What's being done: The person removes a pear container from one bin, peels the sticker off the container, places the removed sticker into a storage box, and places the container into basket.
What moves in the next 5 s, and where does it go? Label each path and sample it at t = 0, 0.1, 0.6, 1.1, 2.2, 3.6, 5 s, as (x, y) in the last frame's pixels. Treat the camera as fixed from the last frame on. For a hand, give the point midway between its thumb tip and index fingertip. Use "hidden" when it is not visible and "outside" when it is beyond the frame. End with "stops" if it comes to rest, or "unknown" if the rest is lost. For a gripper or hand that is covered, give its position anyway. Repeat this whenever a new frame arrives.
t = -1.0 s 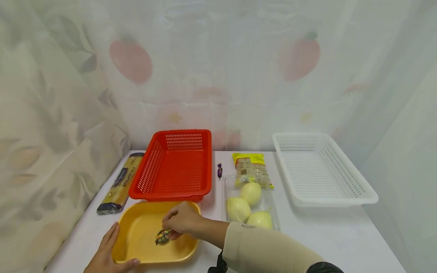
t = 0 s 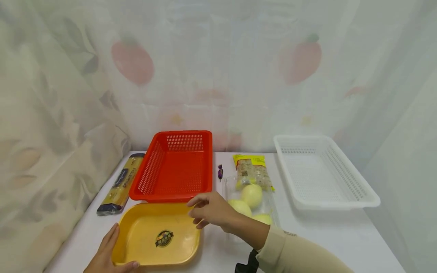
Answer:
right hand: (182, 213) (186, 211) (209, 203) (233, 198) (263, 193) (261, 201) (261, 201)

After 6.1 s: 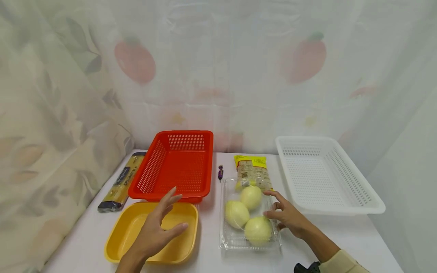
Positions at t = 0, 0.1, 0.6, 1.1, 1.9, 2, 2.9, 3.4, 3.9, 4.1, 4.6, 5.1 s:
clear plastic container of pears: (250, 215) (250, 215) (250, 215) (250, 215) (250, 215) (250, 215) (249, 214) (250, 215) (250, 213) (250, 210) (249, 205) (238, 192)
left hand: (178, 205) (182, 205) (202, 206) (216, 207) (221, 203) (222, 202) (230, 209) (231, 211) (231, 208) (231, 205) (229, 198) (219, 186)
right hand: (259, 204) (259, 204) (259, 204) (260, 204) (260, 204) (260, 204) (259, 204) (259, 204) (259, 202) (259, 200) (258, 194) (250, 184)

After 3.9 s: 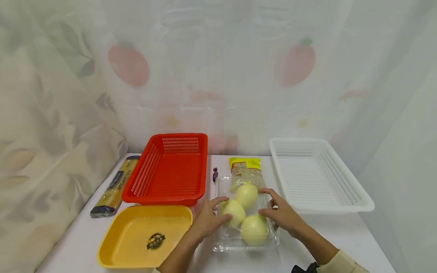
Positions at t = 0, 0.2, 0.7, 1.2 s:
clear plastic container of pears: (245, 214) (245, 211) (244, 206) (232, 193)
left hand: (226, 209) (226, 206) (224, 199) (214, 187)
right hand: (254, 202) (254, 201) (252, 195) (244, 185)

